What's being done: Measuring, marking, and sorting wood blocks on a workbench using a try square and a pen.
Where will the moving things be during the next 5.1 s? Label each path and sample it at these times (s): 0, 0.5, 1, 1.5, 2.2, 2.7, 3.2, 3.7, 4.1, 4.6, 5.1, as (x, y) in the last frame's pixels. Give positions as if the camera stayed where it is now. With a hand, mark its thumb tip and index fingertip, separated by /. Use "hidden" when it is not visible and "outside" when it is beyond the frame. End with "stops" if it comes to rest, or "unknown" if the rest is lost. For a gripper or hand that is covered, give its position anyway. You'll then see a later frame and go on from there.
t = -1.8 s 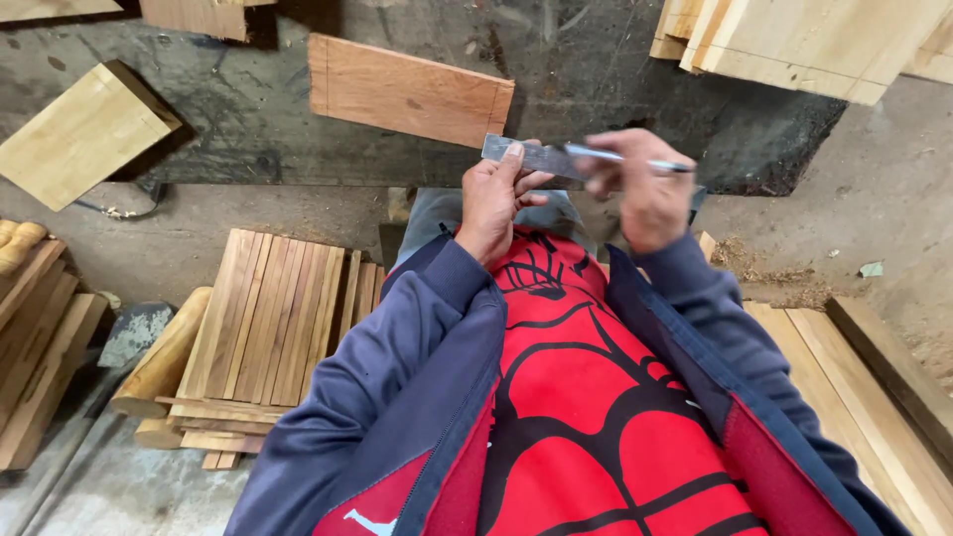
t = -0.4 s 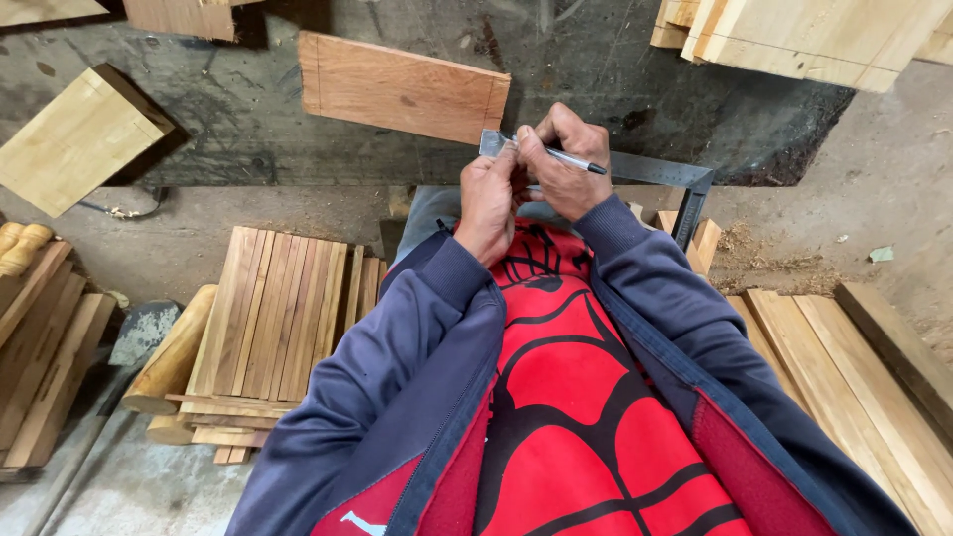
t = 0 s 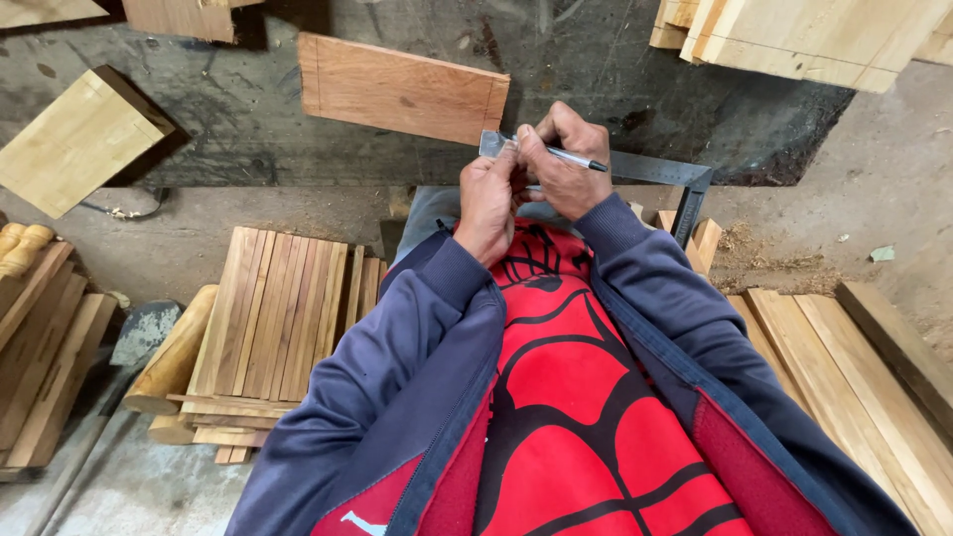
silver pen: (563, 156) (550, 169) (538, 180) (529, 190) (529, 164) (527, 168) (549, 134) (590, 132) (612, 131) (619, 130) (626, 129)
steel try square: (633, 168) (564, 162) (590, 74) (453, 58) (509, 56) (511, 52) (508, 54) (515, 50) (585, 35) outside (616, 95)
reddish-brown board: (402, 91) (402, 91) (402, 91) (402, 91) (412, 92) (407, 91) (400, 95) (403, 92) (419, 114) outside outside
left hand: (514, 144)/(523, 164) (515, 140)/(536, 137) (488, 186)/(475, 154) (424, 186)/(439, 156) (466, 173)/(497, 119) (462, 170)/(495, 124) (457, 166)/(493, 126) (458, 167)/(498, 124) (413, 173)/(392, 88) outside outside
right hand: (528, 123)/(535, 146) (631, 166)/(622, 136) (618, 127)/(625, 73) (505, 182)/(497, 179) (494, 156)/(494, 158) (493, 157)/(488, 157) (537, 104)/(543, 72) (530, 179)/(524, 185) (596, 122)/(595, 132) (628, 115)/(631, 135) (630, 127)/(632, 142)

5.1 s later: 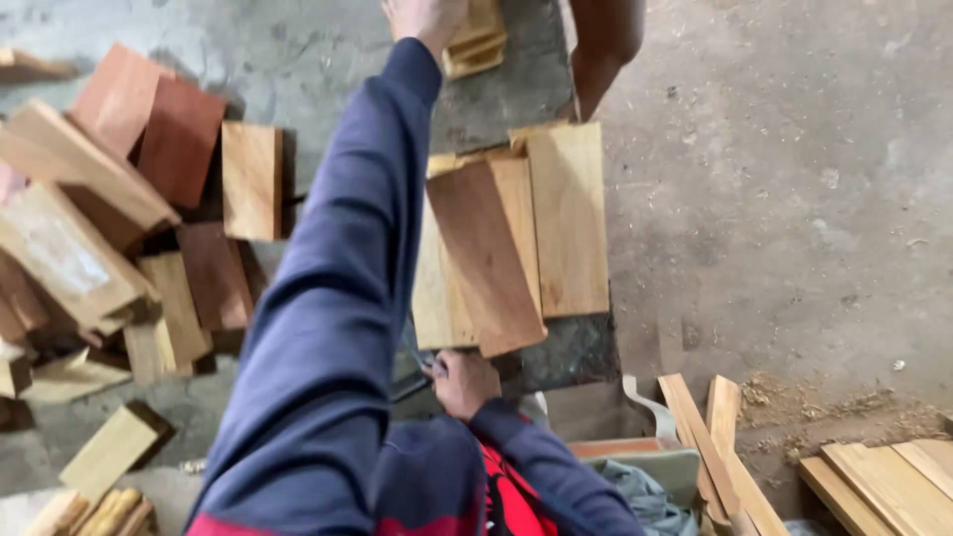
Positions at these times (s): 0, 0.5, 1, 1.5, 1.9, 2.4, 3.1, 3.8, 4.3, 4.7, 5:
silver pen: (432, 368) (439, 363) (440, 358) (436, 361) (433, 363) (427, 363) (417, 364) (436, 404) (668, 344) hidden hidden
steel try square: (412, 350) (395, 310) (413, 335) (352, 249) (403, 333) (391, 304) (370, 270) stops
yellow board with dark knot: (474, 18) (298, 60) (325, 212) (437, 241) (454, 267) (454, 267) (454, 267) (454, 267) (454, 267) hidden hidden
tan marked board: hidden (410, 46) (410, 46) (457, 28) (479, 19) (309, 89) (289, 359) (270, 382) (408, 264) (485, 190) (457, 245)
tan marked board: hidden (457, 71) (457, 71) (469, 64) (478, 59) (341, 134) (332, 339) (318, 363) (593, 266) (591, 223) (583, 260)
left hand: (451, 5)/outside (310, 121)/(255, 73) (316, 263)/(286, 234) (445, 300)/(379, 243) outside (345, 158)/(265, 90) (281, 372)/(279, 368) (255, 415)/(240, 394) (355, 323)/(327, 275) (416, 253)/(409, 229) (369, 362)/(332, 315)
right hand: (433, 367)/(442, 374) (423, 370)/(438, 373) (420, 367)/(430, 365) (437, 369)/(443, 371) (433, 364)/(441, 365) (437, 365)/(444, 373) (362, 385)/(369, 381) (370, 409)/(381, 419) (610, 352)/(649, 328) (602, 326)/(638, 310) (613, 323)/(668, 338)

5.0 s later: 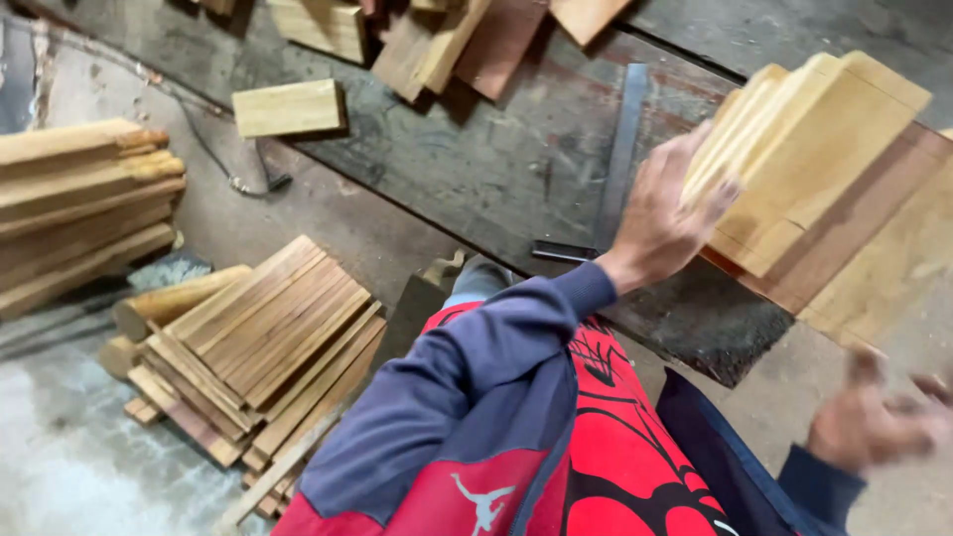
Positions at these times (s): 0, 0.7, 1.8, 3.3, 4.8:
tan marked board: (822, 161) (784, 201) stops
left hand: (730, 186)/(709, 126) outside (624, 247)/(645, 184) (663, 214)/(632, 195) (683, 279)/(695, 222)
right hand: (866, 328)/(908, 373) (516, 89)/(510, 80) (543, 346)/(551, 350) (492, 330)/(495, 337) (491, 335)/(492, 338)

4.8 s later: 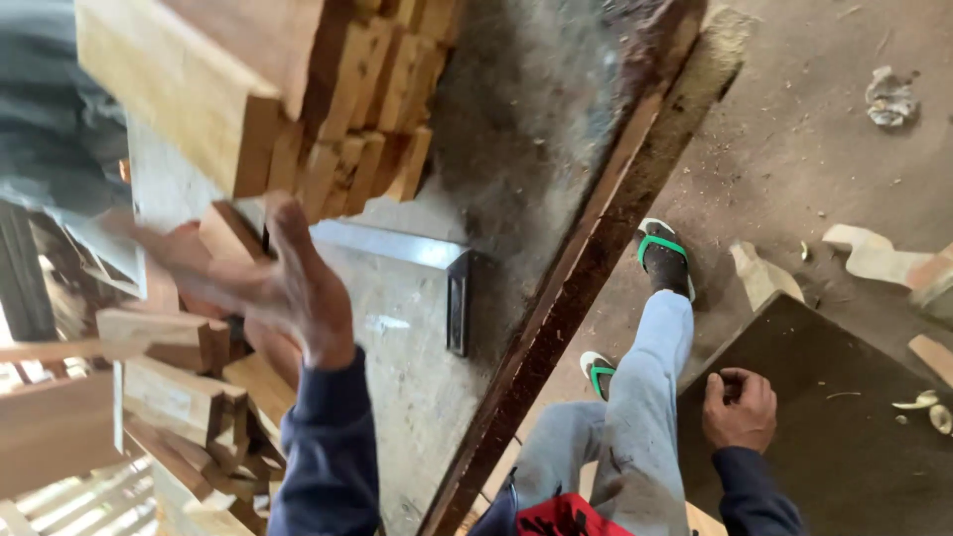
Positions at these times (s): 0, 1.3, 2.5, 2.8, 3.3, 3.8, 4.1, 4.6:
left hand: (284, 195)/(141, 220) (404, 93)/outside (450, 94)/outside (466, 100)/(309, 3) (453, 107)/outside (373, 228)/(325, 183) (384, 531)/(372, 513) outside
right hand: (716, 379)/(725, 378) (717, 383)/(725, 382) (486, 94)/(482, 15) (440, 9)/(448, 6) outside (300, 245)/(339, 176) (436, 450)/(440, 433) outside

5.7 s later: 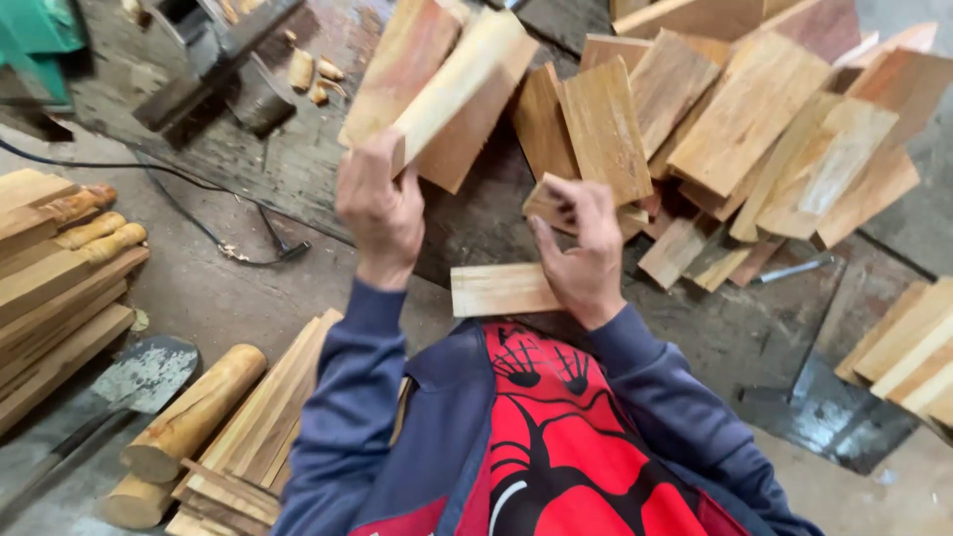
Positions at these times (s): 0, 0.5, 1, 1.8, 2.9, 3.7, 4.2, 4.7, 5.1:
light tan block with pale edge: (454, 86) (662, 330) (734, 362) (725, 390) hidden (751, 372) (751, 372) (726, 386) (718, 366)
pale block with red streak: (399, 67) (409, 73) (400, 161) (348, 177) (424, 240) stops
orange-tan block: (479, 116) (479, 116) (479, 116) (479, 116) (712, 361) (718, 378) (743, 434) (858, 404) (857, 388)
left hand: (411, 156)/(404, 143) (404, 114)/(334, 86) (356, 205)/(367, 209) (467, 201)/(398, 173) (855, 528)/(898, 446) (733, 401)/(730, 379) (787, 446)/(794, 411) (696, 354)/(701, 357) (676, 359)/(681, 358)
right hand: (533, 223)/(548, 189) (658, 343)/(665, 352) (717, 377)/(733, 384) (712, 401)/(723, 396) (799, 417)/(767, 389) (782, 453)/(814, 402) (741, 470)/(753, 439) (830, 428)/(853, 416) (832, 412)/(851, 401)

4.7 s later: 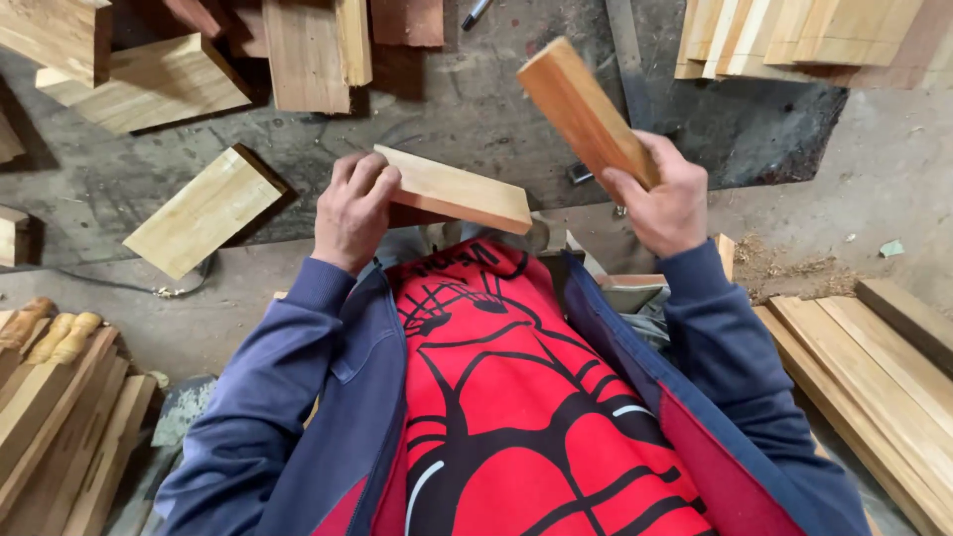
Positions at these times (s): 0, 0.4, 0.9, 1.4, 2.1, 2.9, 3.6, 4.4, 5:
light tan block with pale edge: (451, 191) (424, 171) (432, 178) (466, 136) (453, 121) (447, 115) (296, 177) stops
orange-tan block: (588, 119) (566, 98) (553, 116) (491, 131) (458, 144) (445, 147) (282, 212) stops
pale grainy block: outside outside outside outside outside outside outside (166, 241) (134, 202)
left hand: (388, 174)/(395, 173) (368, 194)/(366, 191) (396, 199)/(380, 175) (444, 190)/(477, 166) (399, 157)/(350, 111) (404, 157)/(379, 124) outside (114, 363)/(79, 299) (203, 262)/outside
right hand: (603, 168)/(623, 134) (596, 145)/(610, 115) (584, 157)/(597, 128) (473, 212)/(511, 143) (514, 144)/(520, 53) (533, 128)/(558, 86) (529, 187)/(564, 152) (52, 156)/(41, 47) (61, 126)/outside

